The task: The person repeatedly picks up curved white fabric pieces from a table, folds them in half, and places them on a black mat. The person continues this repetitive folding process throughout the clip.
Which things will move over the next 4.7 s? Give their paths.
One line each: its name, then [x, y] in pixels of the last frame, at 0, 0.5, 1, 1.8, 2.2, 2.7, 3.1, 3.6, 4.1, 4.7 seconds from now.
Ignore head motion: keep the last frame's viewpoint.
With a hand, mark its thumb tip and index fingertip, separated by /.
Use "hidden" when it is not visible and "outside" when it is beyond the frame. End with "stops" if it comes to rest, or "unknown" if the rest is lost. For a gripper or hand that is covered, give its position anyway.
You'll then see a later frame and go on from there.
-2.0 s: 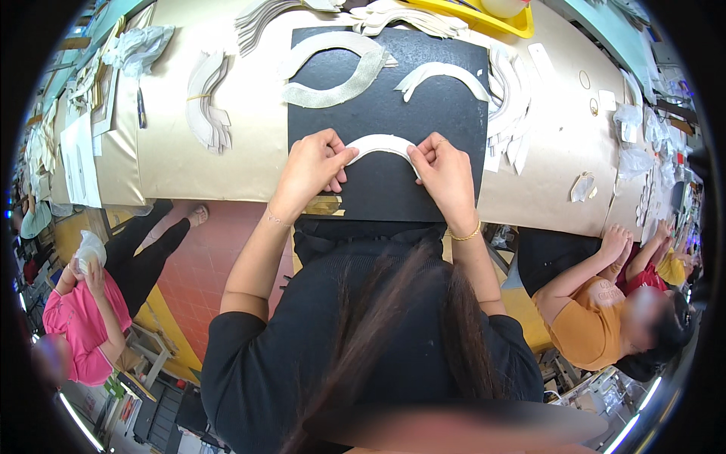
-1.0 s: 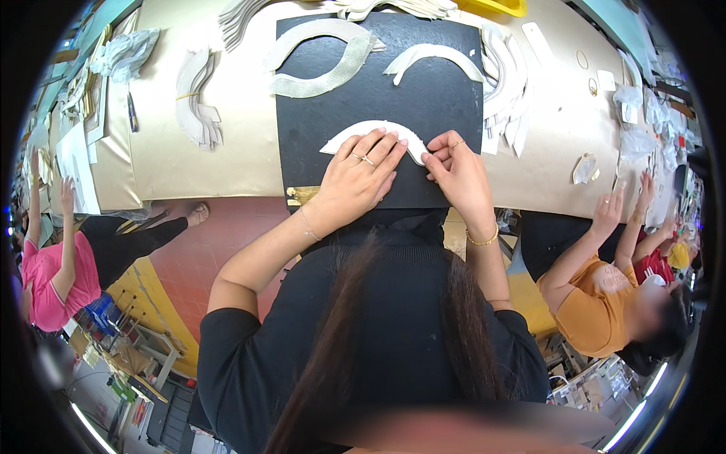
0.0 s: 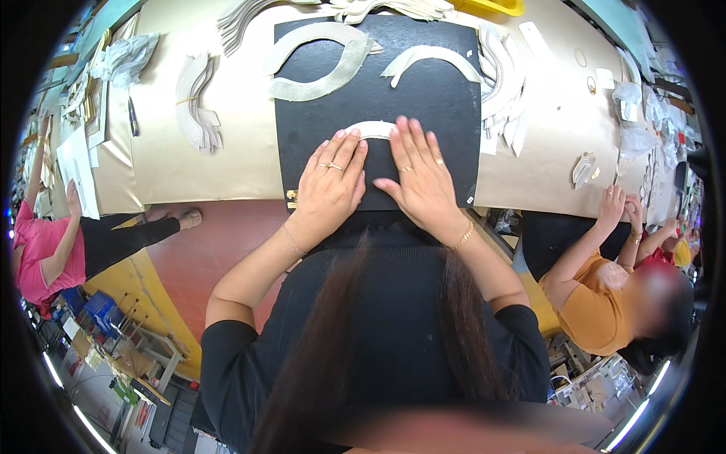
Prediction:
curved white fabric piece: [375, 126] [378, 126] [372, 127] [419, 179] [506, 116] hidden hidden hidden hidden hidden
thin translucent curved strip: [377, 134] [379, 134] [373, 139] [373, 143] [525, 94] [554, 79] [544, 77] [545, 82] [475, 93] hidden
curved white fabric piece: [324, 86] [324, 86] [324, 86] [343, 71] [325, 65] [333, 64] [337, 63] [310, 71] [396, 133] [373, 136]
curved white fabric piece: hidden hidden hidden hidden hidden [360, 67] [359, 63] [310, 76] stops
left hand: [358, 172]/[364, 144] [356, 146]/[355, 124] [354, 151]/[356, 139] [325, 93]/[325, 82] [305, 72]/[315, 57] [321, 75]/[318, 64] [325, 79]/[320, 75] [318, 84]/[308, 87] [393, 140]/[379, 125] [311, 382]/[366, 340]
right hand: [376, 182]/[393, 129] [407, 155]/[407, 129] [388, 144]/[385, 132] [428, 158]/[444, 165] [524, 108]/[530, 112] [554, 113]/[548, 97] [546, 115]/[543, 97] [547, 117]/[545, 101] [497, 126]/[490, 113] [374, 204]/[364, 204]

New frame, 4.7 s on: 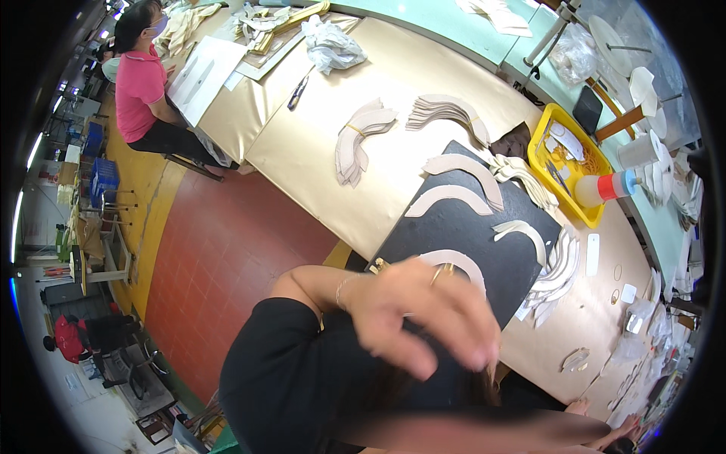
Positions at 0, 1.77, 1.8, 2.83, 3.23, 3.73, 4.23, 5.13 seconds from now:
left hand: [414, 379]/[465, 364] [484, 326]/[499, 345] [482, 325]/[499, 345] [469, 280]/[474, 281] [446, 283]/[446, 279] [449, 283]/[447, 280] [454, 287]/[448, 286] [450, 278]/[446, 281]
right hand: [431, 307]/[424, 302] [417, 288]/[412, 280] [416, 287]/[411, 278] [434, 290]/[438, 286] [433, 292]/[438, 289] stops

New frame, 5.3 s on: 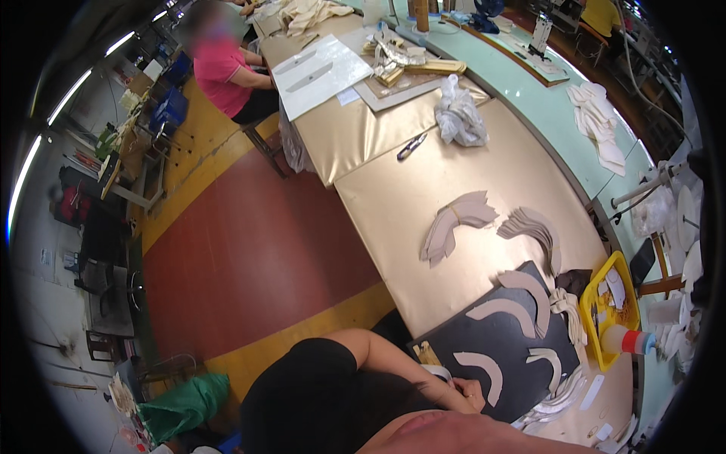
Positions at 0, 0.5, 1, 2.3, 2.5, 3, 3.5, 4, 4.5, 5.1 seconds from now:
left hand: [466, 370]/[464, 370] [470, 371]/[471, 366] [476, 372]/[478, 362] [437, 235]/[447, 214] [386, 85]/[357, 66] [404, 103]/[387, 52] [467, 354]/[492, 339] [470, 368]/[485, 357] stops

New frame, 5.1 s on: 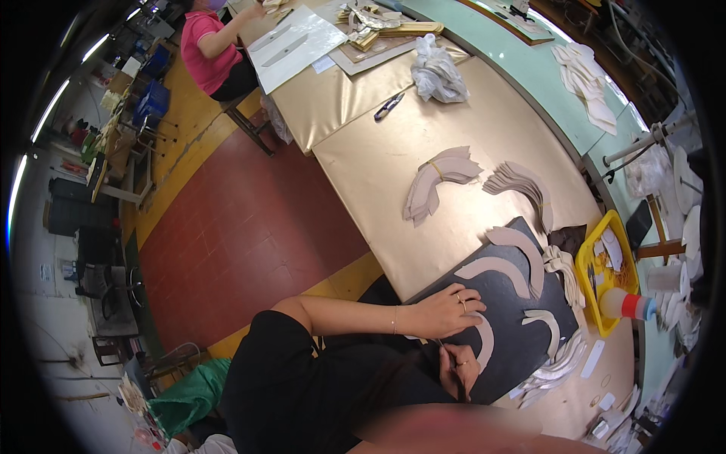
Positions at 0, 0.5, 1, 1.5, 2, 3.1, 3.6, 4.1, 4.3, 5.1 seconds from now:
left hand: [463, 328]/[478, 321] [463, 328]/[478, 321] [462, 328]/[477, 321] [464, 327]/[478, 321] [463, 328]/[477, 321] [464, 328]/[477, 321] [465, 327]/[485, 312] [295, 74]/[268, 55] [275, 50]/[232, 44] [468, 358]/[477, 347]

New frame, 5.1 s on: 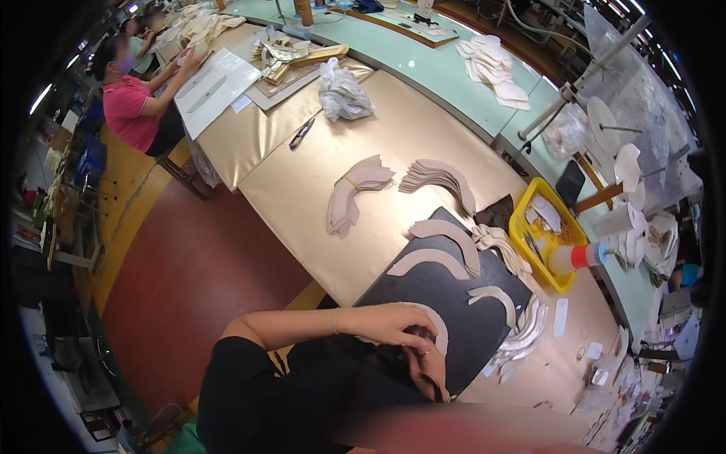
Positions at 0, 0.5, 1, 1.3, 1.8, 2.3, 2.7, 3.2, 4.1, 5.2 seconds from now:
thin translucent curved strip: [391, 344] [414, 334] [420, 334] [412, 337] [414, 330] [426, 318] [425, 318] [421, 315] [434, 333] [437, 304]
left hand: [424, 348]/[432, 337] [417, 342]/[421, 333] [415, 333]/[410, 332] [407, 334]/[400, 335] [404, 323]/[395, 326] [418, 308]/[402, 308] [419, 308]/[403, 307] [407, 306]/[390, 304] [410, 344]/[434, 328] [403, 316]/[422, 298]
right hand: [407, 348]/[408, 345] [425, 341]/[423, 336] [429, 339]/[427, 335] [423, 344]/[423, 341] [430, 339]/[430, 341] [440, 324]/[439, 333] [438, 325]/[438, 333] [439, 324]/[444, 329] [440, 349]/[444, 350] [438, 321]/[454, 303]

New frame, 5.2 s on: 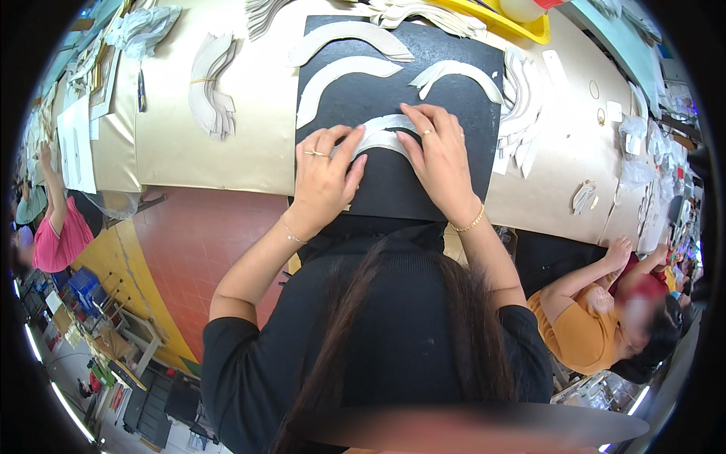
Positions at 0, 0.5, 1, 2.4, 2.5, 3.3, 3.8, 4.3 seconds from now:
thin translucent curved strip: [386, 121] [373, 127] [475, 104] [430, 143] [458, 131] [565, 136] [451, 104] [414, 158]
curved white fabric piece: [380, 140] [373, 141] [383, 139] [384, 146] [408, 121] [536, 117] hidden hidden
curved white fabric piece: [338, 67] [338, 67] [338, 67] [358, 69] [359, 64] [397, 131] [398, 149] hidden
left hand: [358, 159]/[361, 127] [360, 159]/[353, 130] [415, 211]/[436, 173] [359, 99]/[344, 68] [362, 96]/[347, 67] [385, 164]/[391, 130] [405, 169]/[398, 125] [399, 163]/[400, 150]
right hand: [403, 140]/[405, 108] [395, 128]/[400, 121] [471, 120]/[474, 118] [425, 154]/[434, 152] [453, 145]/[463, 144] [575, 134]/[573, 124] [476, 139]/[457, 110] [434, 164]/[415, 147]

